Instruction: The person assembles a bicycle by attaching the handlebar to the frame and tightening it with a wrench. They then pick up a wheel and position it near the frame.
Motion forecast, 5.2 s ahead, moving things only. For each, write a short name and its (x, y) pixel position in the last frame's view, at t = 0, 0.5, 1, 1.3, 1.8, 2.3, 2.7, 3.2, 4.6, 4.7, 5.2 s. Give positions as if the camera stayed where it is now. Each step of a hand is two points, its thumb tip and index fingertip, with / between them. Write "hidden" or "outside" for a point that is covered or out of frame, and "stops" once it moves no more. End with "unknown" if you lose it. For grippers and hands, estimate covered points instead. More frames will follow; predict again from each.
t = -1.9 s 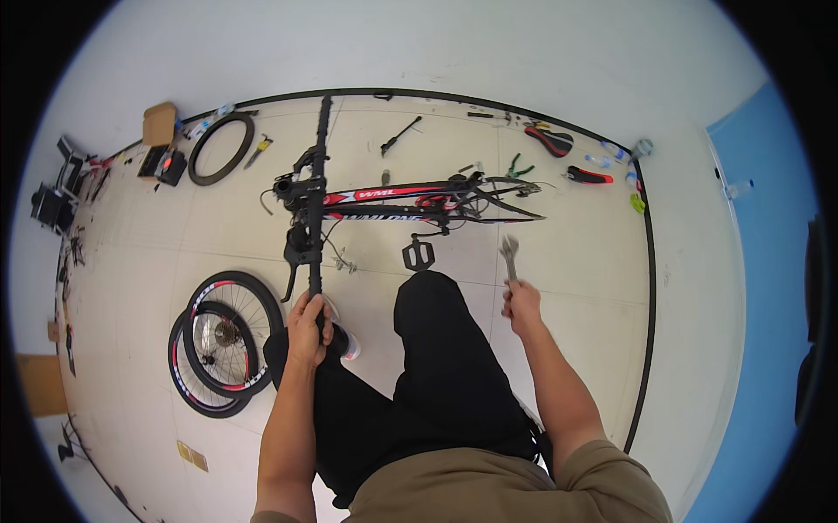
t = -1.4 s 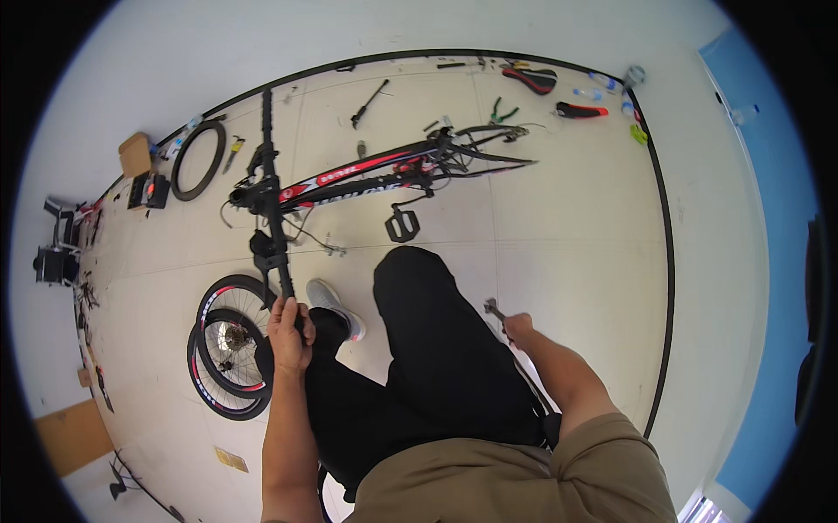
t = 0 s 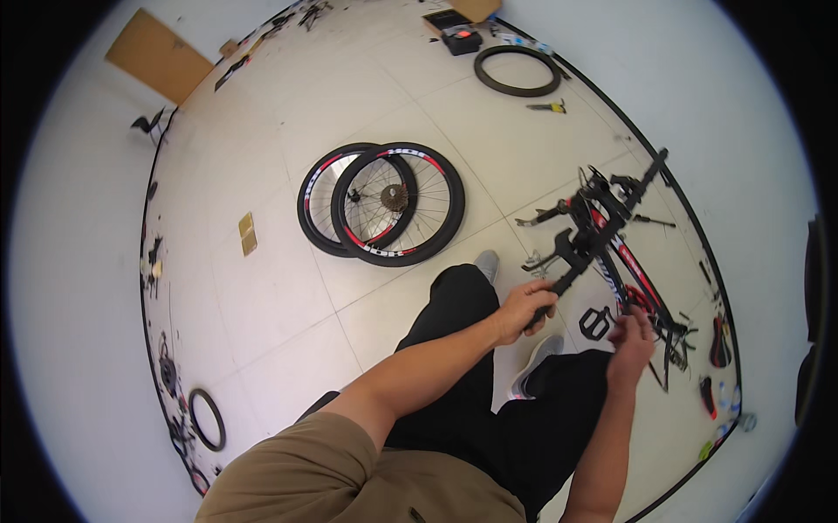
black and red bicycle frame with handlebar: (623, 259) (613, 255) (615, 252) (612, 252) (618, 254) (609, 248) (588, 230) (585, 222) (639, 274) (635, 269) (633, 266)
rear bicycle wheel with sprocket cassette: (397, 203) (397, 203) (397, 203) (397, 203) (397, 203) (397, 203) (397, 203) (397, 203) (385, 221) (375, 227) (388, 228)
left hand: (553, 295)/(559, 286) (564, 314)/(568, 272) (568, 334)/(569, 279) (561, 327)/(566, 275) (555, 313)/(560, 272) (422, 245)/(423, 242) (401, 298)/(402, 301) (394, 262)/(396, 277) (342, 188)/(340, 189) (325, 197)/(326, 199) (353, 204)/(352, 204)
right hand: (632, 317)/(631, 307) (575, 274)/(566, 280) (577, 277)/(570, 286) (567, 276)/(559, 285) (557, 272)/(551, 279) (569, 273)/(565, 279) (584, 280)/(576, 288) (585, 287)/(575, 293) (561, 278)/(562, 289) (555, 272)/(554, 282) (559, 260)/(558, 271)

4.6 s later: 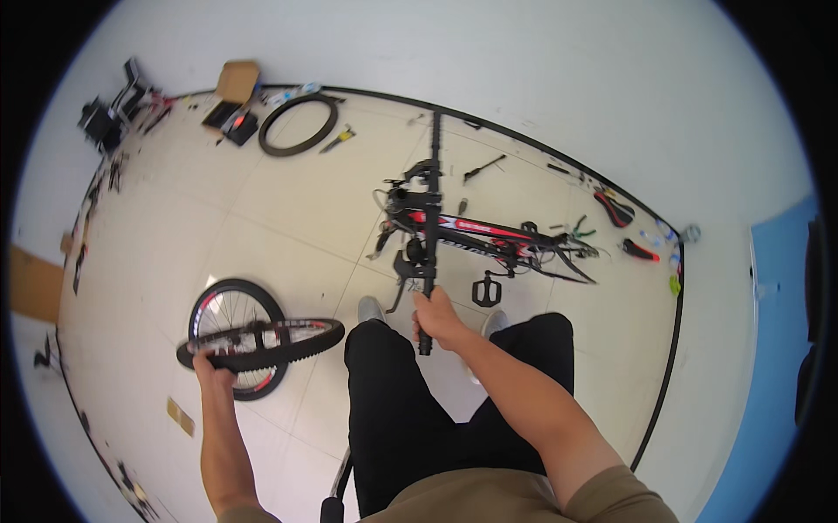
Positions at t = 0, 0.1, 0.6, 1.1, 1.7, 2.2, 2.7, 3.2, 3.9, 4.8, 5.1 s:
rear bicycle wheel with sprocket cassette: (261, 344) (257, 354) (266, 349) (356, 312) (383, 317) (386, 316) (400, 317) (406, 309) (493, 302) (568, 366) (578, 367)
left hand: (209, 346)/(209, 347) (203, 362)/(205, 362) (225, 354)/(225, 354) (332, 317)/(333, 317) (392, 308)/(397, 304) (391, 308)/(396, 309) (403, 290)/(383, 283) (411, 254)/(406, 257) (401, 249)/(395, 249) (392, 254)/(385, 263) (377, 267)/(367, 271)
right hand: (415, 294)/(424, 301) (407, 293)/(414, 300) (403, 281)/(410, 288) (404, 258)/(403, 271) (391, 260)/(395, 269) (414, 329)/(419, 292) (427, 337)/(426, 320) (438, 323)/(434, 312) (537, 316)/(538, 303) (602, 376)/(607, 374) (610, 382)/(613, 379)

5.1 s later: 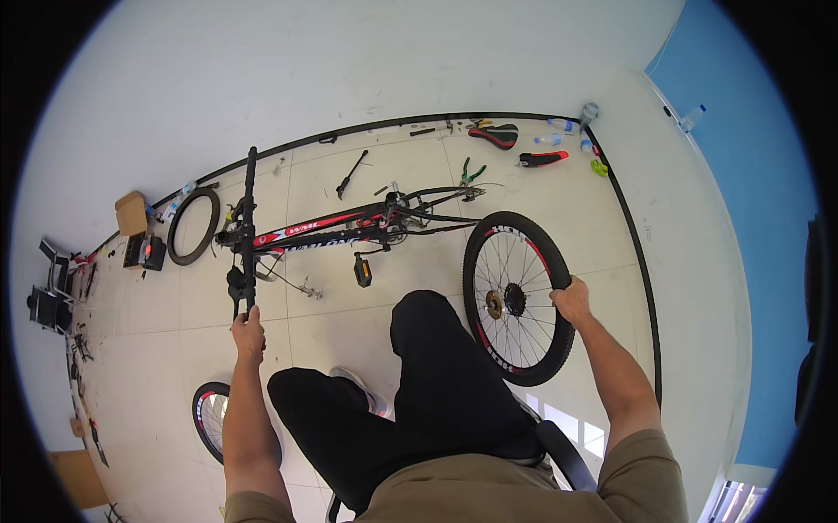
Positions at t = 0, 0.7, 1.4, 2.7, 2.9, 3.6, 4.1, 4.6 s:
black and red bicycle frame with handlebar: (322, 228) (313, 259) (321, 261) (319, 264) (318, 266) (319, 265) (318, 267) (337, 238)
rear bicycle wheel with sprocket cassette: (516, 298) (555, 240) (541, 219) (461, 181) stops
left hand: (255, 307)/(255, 314) (267, 353)/(266, 360) (274, 354)/(280, 364) (279, 352)/(287, 362) (279, 354)/(287, 364) (281, 349)/(287, 359) (278, 353)/(282, 359) (361, 245)/(339, 253)
right hand: (556, 294)/(560, 288) (587, 230)/(587, 227) (558, 197)/(556, 194) (482, 161)/(474, 158) (477, 161)/(469, 157) stops

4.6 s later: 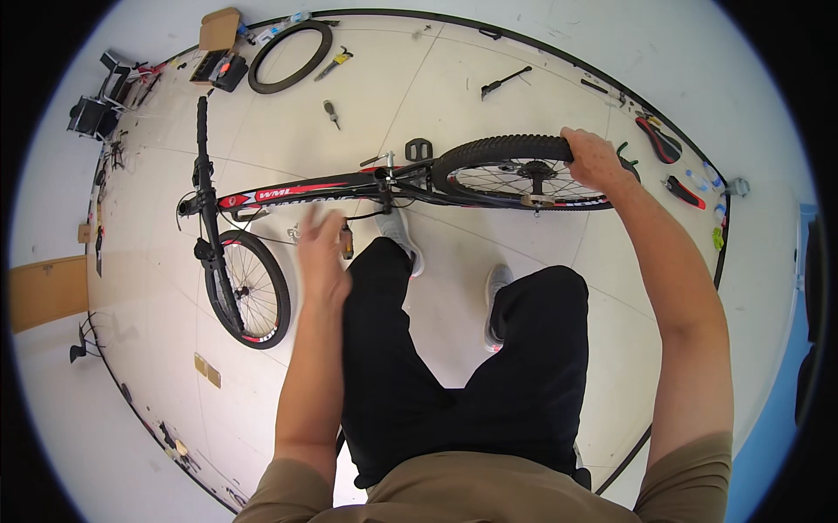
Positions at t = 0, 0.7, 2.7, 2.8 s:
left hand: (338, 214)/(322, 203) (394, 160)/(399, 169) (368, 150)/(367, 160) (369, 150)/(368, 160)

